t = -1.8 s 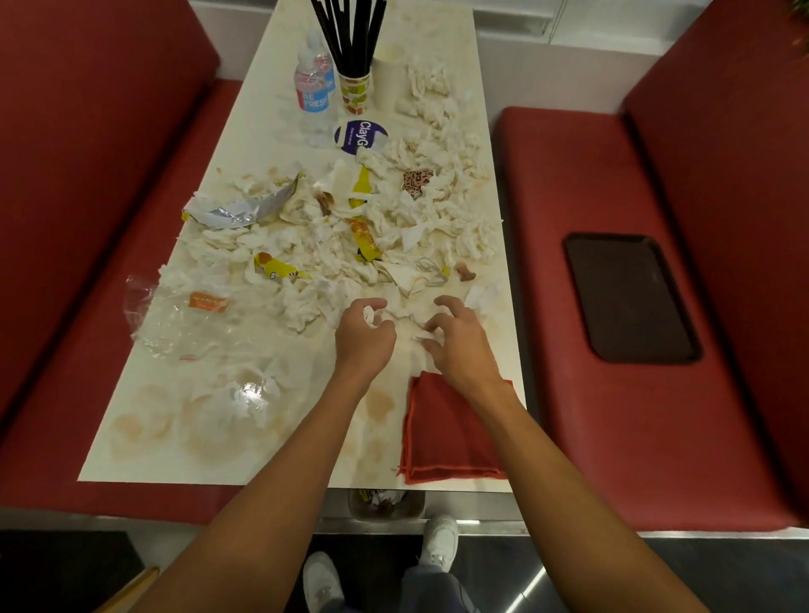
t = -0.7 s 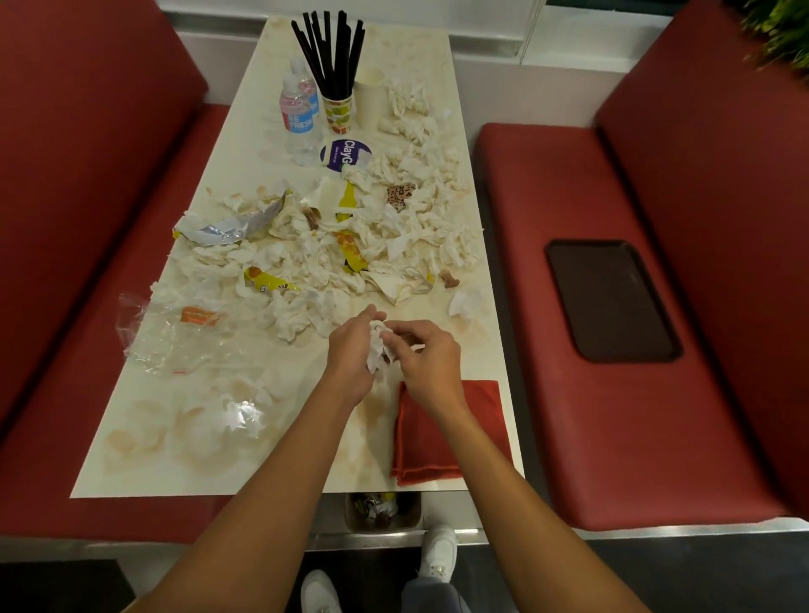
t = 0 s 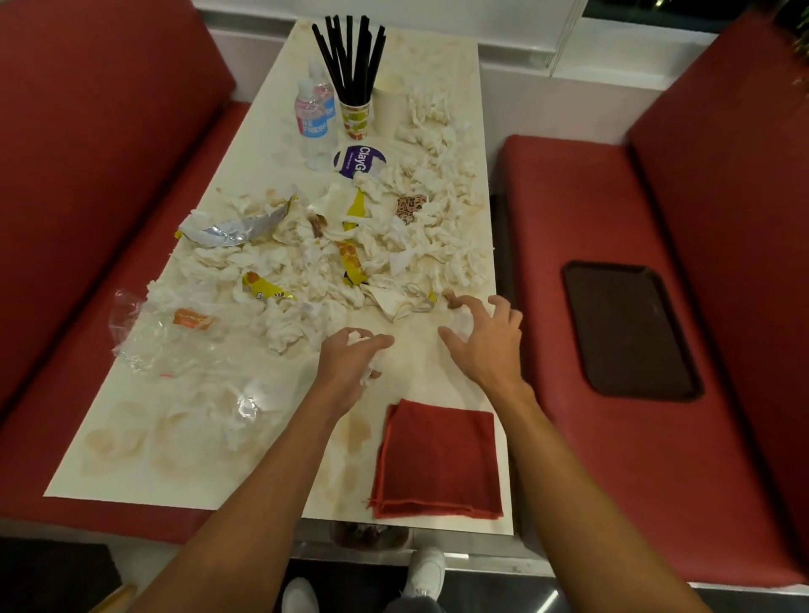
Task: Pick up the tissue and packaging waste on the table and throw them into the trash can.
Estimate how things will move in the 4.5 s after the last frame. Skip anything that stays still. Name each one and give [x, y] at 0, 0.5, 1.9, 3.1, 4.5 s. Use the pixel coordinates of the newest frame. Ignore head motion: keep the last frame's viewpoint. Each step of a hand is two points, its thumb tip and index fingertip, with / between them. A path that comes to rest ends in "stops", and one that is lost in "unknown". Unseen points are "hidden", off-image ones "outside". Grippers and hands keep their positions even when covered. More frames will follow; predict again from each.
crumpled white tissue wad: [368, 360] [373, 356] [357, 348] [325, 364] [297, 467]
small white tissue: [459, 321] [463, 306] [437, 311] [421, 332] [341, 517]
small brown wrapper: [450, 298] [452, 297] hidden hidden [396, 488]
left hand: [394, 341]/[376, 342] [383, 353]/[380, 345] [368, 345]/[366, 337] [339, 367]/[337, 357] [319, 470]/[323, 469]
right hand: [441, 331]/[459, 304] [458, 319]/[457, 303] [431, 319]/[430, 317] [443, 337]/[422, 296] [361, 473]/[366, 457]

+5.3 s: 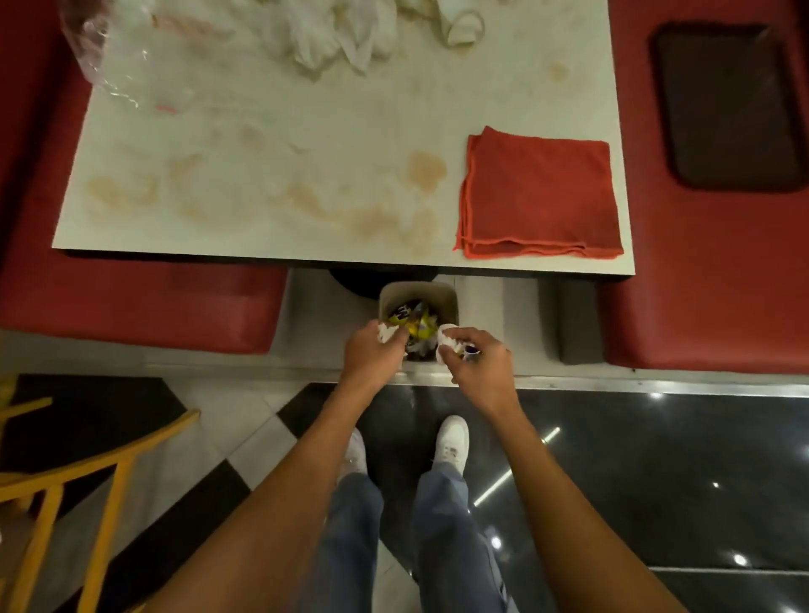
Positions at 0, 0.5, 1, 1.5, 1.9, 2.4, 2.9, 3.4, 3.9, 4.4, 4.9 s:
crumpled white tissue wad: [387, 332] [385, 317] [412, 308] [415, 315] hidden hidden hidden hidden hidden hidden hidden
small white tissue: [447, 339] [424, 310] hidden hidden hidden hidden hidden hidden hidden hidden hidden
rolled white napkin: [460, 22] [460, 22] [460, 22] [460, 22] [460, 22] [460, 22] [460, 22] [453, 13] outside [210, 33] [39, 85]
left hand: [405, 323]/[400, 330] [395, 314]/[385, 316] [422, 304]/[415, 305] [406, 314]/[409, 313] [391, 337]/[400, 327] [375, 206]/[390, 191] [377, 9]/outside [379, 13]/[383, 10] outside outside [8, 27]/[21, 42]
right hand: [441, 348]/[443, 335] [415, 327]/[421, 315] [453, 317]/[448, 312] [446, 323]/[437, 318] [421, 338]/[408, 328] [443, 218]/[424, 199] [463, 8]/outside [438, 12]/outside outside [270, 51]/[241, 19] outside

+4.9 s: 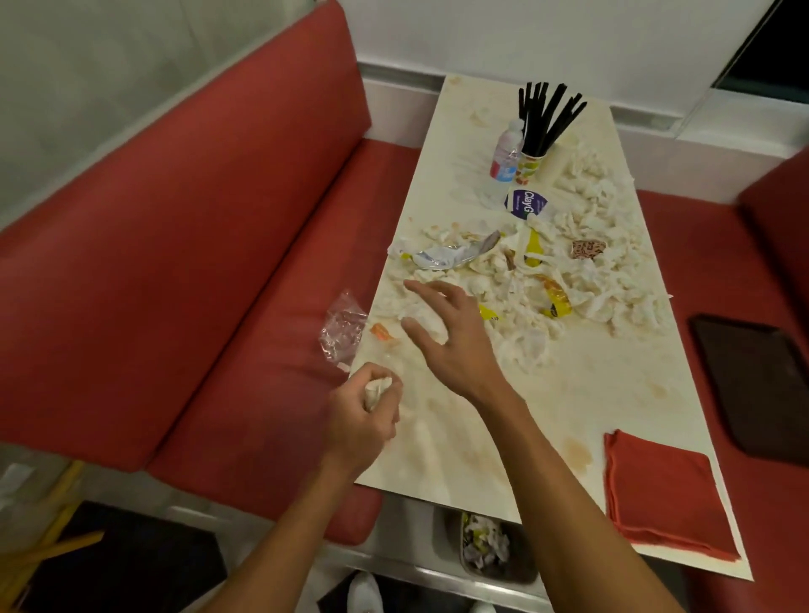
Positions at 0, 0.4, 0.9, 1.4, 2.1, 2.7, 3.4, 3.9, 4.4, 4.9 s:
rolled white napkin: [375, 392] [272, 373] [366, 348] [445, 346] hidden hidden hidden hidden hidden hidden
clear plastic bag with orange label: [363, 335] [350, 342] [397, 362] [461, 363] [453, 387] [447, 381] [456, 375] [445, 378] [434, 383] [439, 371]
crumpled white tissue: hidden hidden hidden hidden [522, 343] [496, 337] [477, 339] [463, 365] [462, 365] [463, 349]
left hand: [394, 381]/[396, 387] [290, 363]/[293, 367] [382, 339]/[387, 331] [467, 319]/[464, 330] [466, 341]/[453, 342] [460, 344]/[454, 338] [476, 335]/[471, 332] [475, 351]/[452, 344] [460, 368]/[462, 354] [463, 350]/[458, 345]
right hand: [407, 318]/[404, 289] [343, 386]/[359, 366] [417, 356]/[400, 352] [474, 368]/[465, 335] [512, 363]/[499, 351] [491, 358]/[491, 344] [495, 346]/[493, 337] [500, 395]/[482, 359] [480, 372]/[467, 347] [487, 358]/[481, 345]

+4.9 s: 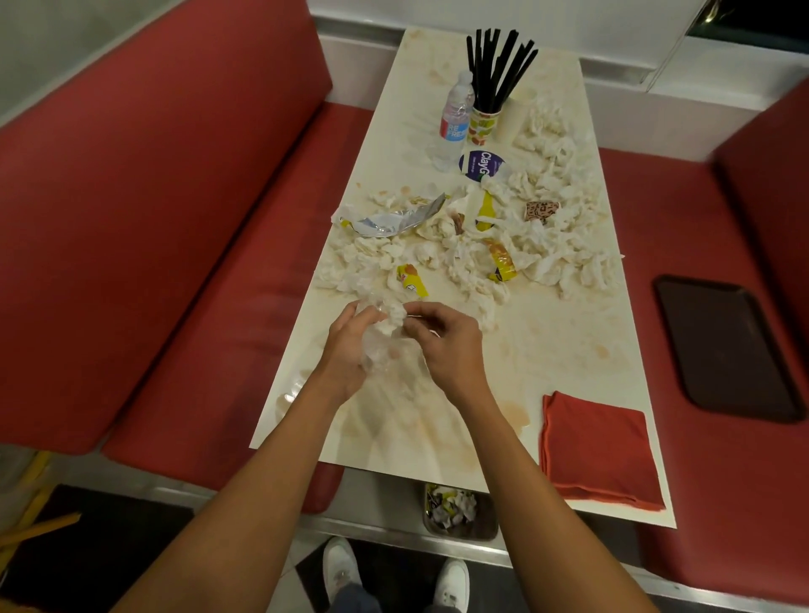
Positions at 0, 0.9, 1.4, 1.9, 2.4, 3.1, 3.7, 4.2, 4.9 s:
clear plastic bag with orange label: [377, 341] [361, 338] [363, 341] [366, 342] [362, 343] [372, 412] [459, 567] [453, 527] [456, 496]
crumpled white tissue: [391, 317] [378, 333] [381, 337] [382, 338] [375, 338] [381, 410] [480, 593] [466, 540] [468, 500]
crumpled white tissue: [482, 315] [482, 315] [444, 346] [464, 345] [413, 328] [447, 423] outside [517, 542] hidden
left hand: [390, 318]/[388, 313] [385, 323]/[370, 311] [386, 324]/[371, 313] [385, 323]/[371, 310] [379, 326]/[365, 312] [386, 400]/[371, 379] [481, 568]/[458, 543] [466, 523]/[451, 504] [465, 486]/[445, 472]
right hand: [415, 325]/[408, 312] [419, 359]/[451, 306] [435, 357]/[452, 324] [459, 353]/[460, 334] [411, 331]/[411, 307] [431, 397]/[430, 397] [523, 564]/[522, 565] [499, 524]/[499, 516] [490, 494]/[484, 496]

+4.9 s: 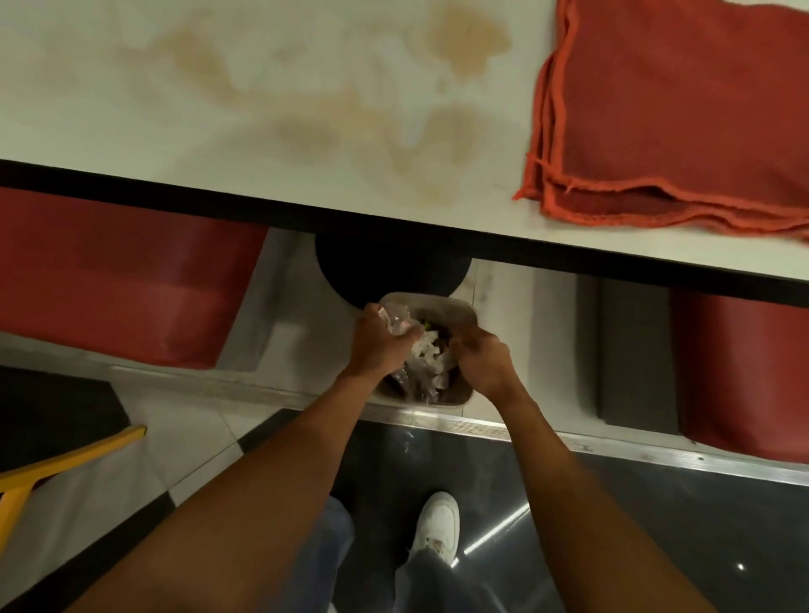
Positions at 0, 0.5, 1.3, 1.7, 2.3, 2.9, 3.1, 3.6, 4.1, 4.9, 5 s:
clear plastic bag with orange label: [412, 348] [431, 357] [410, 363] stops
left hand: [421, 330]/[394, 313] [434, 342]/[407, 315] [366, 389]/[380, 384] [145, 165]/[203, 164] outside outside outside outside outside outside outside
right hand: [459, 339]/[452, 344] [470, 341]/[462, 336] [446, 400]/[417, 389] [465, 179]/[396, 164] outside outside outside outside outside unknown

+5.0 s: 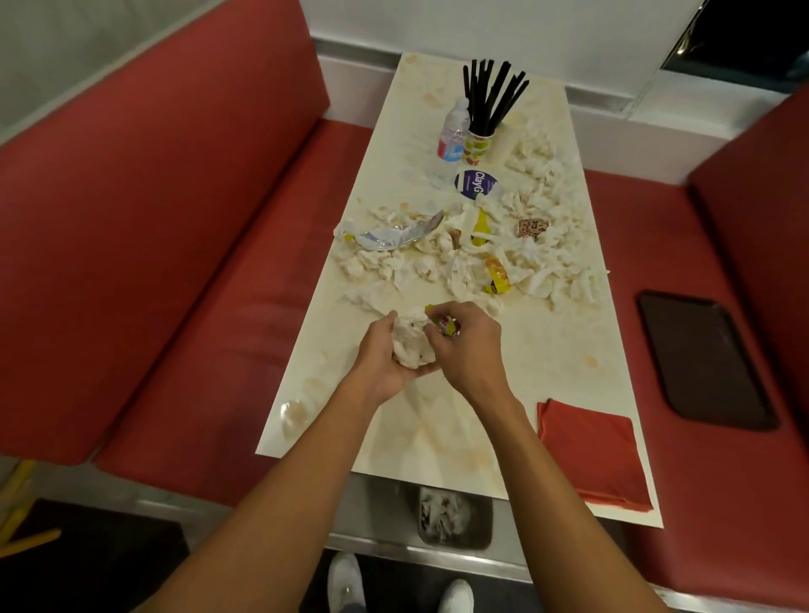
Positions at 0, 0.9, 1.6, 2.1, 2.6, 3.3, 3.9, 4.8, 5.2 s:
yellow snack wrapper: [446, 324] [355, 326] [337, 326] [337, 317] [325, 316] [349, 319] [347, 324] [426, 430] [433, 523]
twisted white tissue: [411, 343] [355, 344] [332, 331] [331, 323] [321, 322] [344, 324] [342, 330] [427, 442] [432, 537]
bunch of white tissues: [368, 300] [368, 300] [368, 300] [371, 277] [361, 283] [408, 281] [395, 284] [499, 424] [520, 524]
left hand: [399, 316]/[427, 322] [350, 313]/[363, 319] [324, 290]/[327, 301] [322, 280]/[326, 290] [311, 280]/[315, 290] [341, 276]/[342, 290] [340, 285]/[341, 297] [451, 408]/[448, 426] [455, 508]/[456, 520]
right hand: [429, 326]/[426, 314] [368, 332]/[355, 320] [363, 309]/[361, 279] [373, 282]/[366, 272] [351, 289]/[364, 280] [387, 275]/[407, 283] [383, 292]/[392, 293] [485, 448]/[489, 438] [508, 533]/[506, 524]

